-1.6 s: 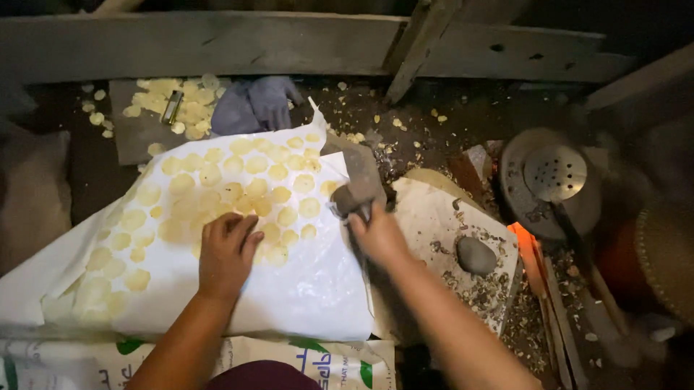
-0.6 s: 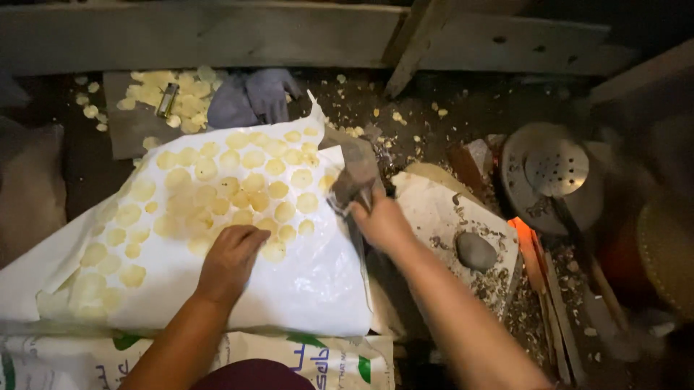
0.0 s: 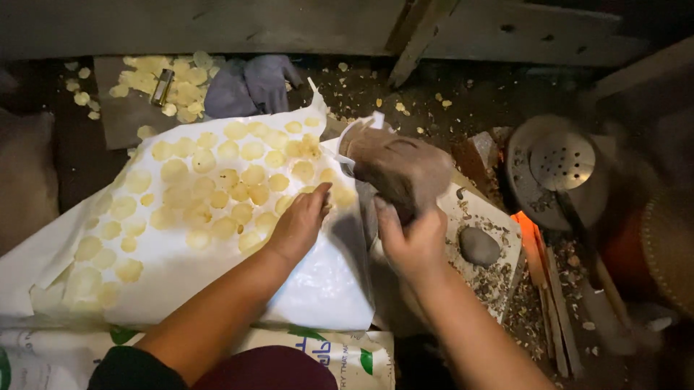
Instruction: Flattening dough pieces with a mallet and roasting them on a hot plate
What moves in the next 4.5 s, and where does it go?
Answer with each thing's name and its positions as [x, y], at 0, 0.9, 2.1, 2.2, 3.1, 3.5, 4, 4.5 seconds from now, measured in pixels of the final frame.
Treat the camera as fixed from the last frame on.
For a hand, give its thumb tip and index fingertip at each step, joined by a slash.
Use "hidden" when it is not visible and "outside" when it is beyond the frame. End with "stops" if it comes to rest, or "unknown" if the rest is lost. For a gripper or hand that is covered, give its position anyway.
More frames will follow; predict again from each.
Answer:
dark square-headed mallet: [399, 175] [343, 200] [362, 213] [367, 191] [361, 144] [321, 163] [324, 194] [324, 194]
perforated metal ladle: [563, 170] [563, 170] [563, 170] [563, 170] [563, 170] [563, 170] [563, 170] [593, 184]
white plastic sheet with yellow discs: [217, 220] [217, 220] [217, 220] [217, 220] [224, 229] [233, 234] [250, 194] [250, 194]
left hand: [325, 212]/[328, 184] [255, 235]/[254, 234] [307, 187]/[306, 185] [322, 177]/[321, 175] [231, 211]/[199, 181] [258, 221]/[222, 189] [253, 228]/[216, 185] [425, 294]/[457, 278]
right hand: [376, 208]/[390, 202] [339, 219]/[359, 215] [355, 231]/[371, 234] [357, 211]/[373, 214] [352, 164]/[373, 165] [316, 190]/[337, 184] [389, 236]/[398, 228] [584, 274]/[599, 283]

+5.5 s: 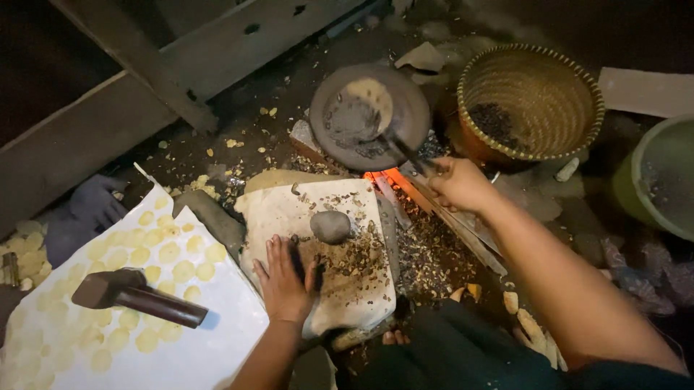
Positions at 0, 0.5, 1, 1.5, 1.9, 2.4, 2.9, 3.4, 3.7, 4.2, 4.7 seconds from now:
perforated metal ladle: [371, 115] [392, 114] [393, 119] [371, 130] [370, 97] [386, 101] [373, 106] stops
round grey stone: [331, 226] [331, 226] [331, 226] [331, 226] [331, 226] [331, 226] [331, 226] [331, 226] [323, 229] [304, 281] [320, 282]
left hand: [315, 262]/[282, 238] [312, 263]/[282, 238] [313, 262]/[281, 238] [312, 263]/[282, 240] [313, 263]/[283, 240] [314, 263]/[282, 240] [344, 303]/[333, 276] [312, 274]/[290, 250] [342, 298]/[329, 267] [295, 301]/[291, 266] [329, 296]/[309, 263]
right hand: [432, 182]/[426, 170] [446, 181]/[443, 163] [439, 186]/[434, 153] [427, 187]/[419, 186] [436, 190]/[436, 160] [436, 186]/[438, 163] [299, 252]/[286, 238] [371, 254]/[376, 248] [338, 248]/[316, 220] [331, 248]/[334, 233] [409, 199]/[405, 189]

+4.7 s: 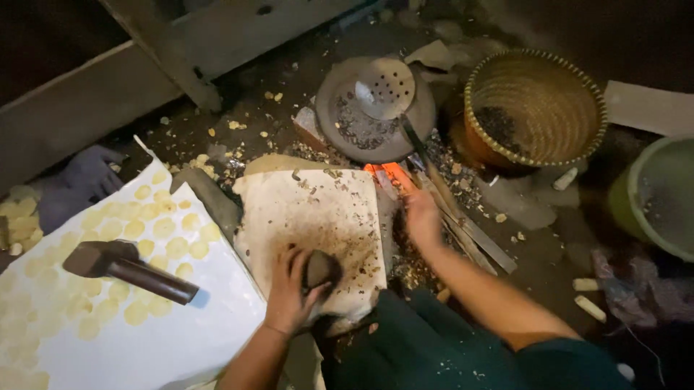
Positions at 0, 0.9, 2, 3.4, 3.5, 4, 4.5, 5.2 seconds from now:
perforated metal ladle: [389, 97] [395, 96] [389, 107] [392, 118] [385, 121] [382, 119] [384, 118] [349, 150]
round grey stone: [319, 270] [348, 271] [347, 268] [347, 270] [346, 268] [346, 270] [347, 269] [341, 269]
left hand: [327, 284]/[310, 250] [353, 285]/[337, 245] [351, 283]/[337, 245] [351, 282]/[336, 244] [351, 283]/[337, 245] [351, 284]/[336, 246] [351, 283]/[336, 245] [327, 237]/[293, 208]
right hand: [413, 196]/[410, 186] [412, 185]/[443, 171] [442, 178]/[440, 172] [456, 173]/[452, 169] [459, 175]/[453, 169] [464, 177]/[455, 171] [459, 179]/[450, 174] [466, 224]/[458, 198]

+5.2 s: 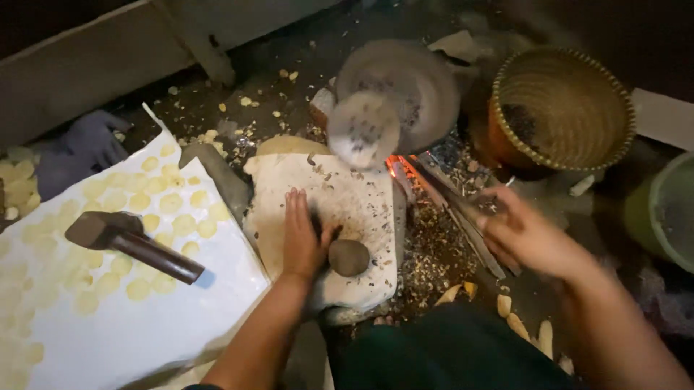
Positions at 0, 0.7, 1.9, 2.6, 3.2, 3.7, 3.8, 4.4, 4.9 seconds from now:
perforated metal ladle: [371, 134] [427, 95] [417, 84] stops
round grey stone: [348, 257] [348, 257] [350, 254] [344, 219] [348, 222] [347, 210] [343, 208] [326, 207] [329, 207]
left hand: [336, 223]/[303, 190] [315, 232]/[321, 216] [331, 223]/[325, 217] [319, 229]/[320, 219] [330, 231]/[323, 222] [309, 232]/[307, 226] [312, 229]/[310, 223] [322, 237]/[307, 220] [322, 237]/[310, 222]
right hand: [484, 222]/[477, 194] [489, 163]/[489, 154] [360, 272]/[338, 246] [340, 232]/[343, 209] [343, 231]/[345, 208] [341, 216]/[346, 197] [340, 222]/[344, 201] [324, 216]/[325, 194] [327, 216]/[332, 196]

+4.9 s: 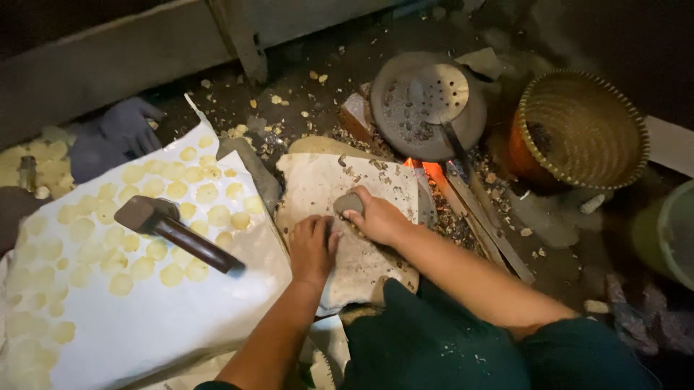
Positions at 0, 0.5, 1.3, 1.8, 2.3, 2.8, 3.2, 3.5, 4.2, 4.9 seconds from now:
dark square-headed mallet: [171, 230] [171, 230] [171, 230] [171, 230] [171, 230] [155, 215] [151, 205] [159, 199] [143, 197] [133, 246]
round grey stone: [348, 205] [345, 209] [370, 181] stops
left hand: [340, 234]/[330, 218] [341, 233]/[328, 217] [317, 242]/[312, 237] [314, 227]/[330, 229] [165, 236]/[185, 223] [75, 280]/[68, 272] [44, 294]/[48, 283] [37, 304]/[32, 289] [125, 256]/[119, 246] [137, 284]/[105, 265]
right hand: [348, 212]/[352, 194] [350, 220]/[349, 197] [353, 226]/[356, 221] [332, 238]/[323, 234] [331, 241]/[338, 230] [188, 230]/[199, 203] [177, 224]/[191, 208] [186, 220]/[200, 203] [180, 218]/[187, 198] [174, 265]/[190, 249]

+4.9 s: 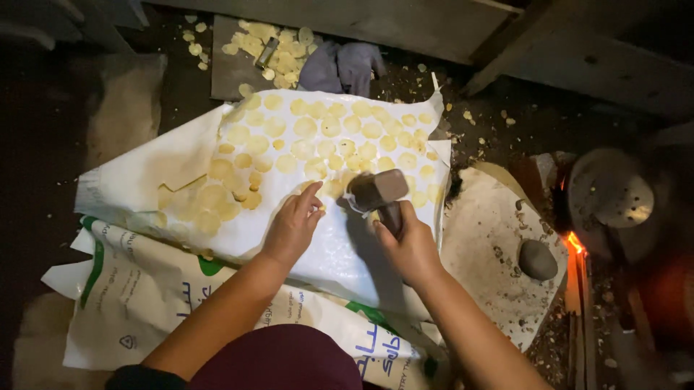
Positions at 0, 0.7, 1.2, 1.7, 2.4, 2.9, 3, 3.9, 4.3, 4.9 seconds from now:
dark square-headed mallet: [382, 195] [345, 192] [344, 208] [351, 193] [325, 185] [308, 190] [316, 205] [298, 171] [300, 189] [326, 208]
left hand: [322, 213]/[321, 184] [270, 196]/[260, 184] [259, 196]/[253, 189] [309, 214]/[303, 208] [223, 201]/[233, 191] [249, 198]/[250, 190] [252, 197]/[254, 190] [266, 197]/[251, 169] [262, 195]/[247, 167] [260, 176]/[247, 149]
right hand: [376, 225]/[392, 219] [347, 220]/[367, 212] [350, 231]/[369, 223] [348, 228]/[373, 224] [331, 219]/[350, 203] [318, 220]/[337, 208] [323, 227]/[342, 216] [309, 199]/[329, 191] [311, 214]/[329, 204] [331, 232]/[349, 224]

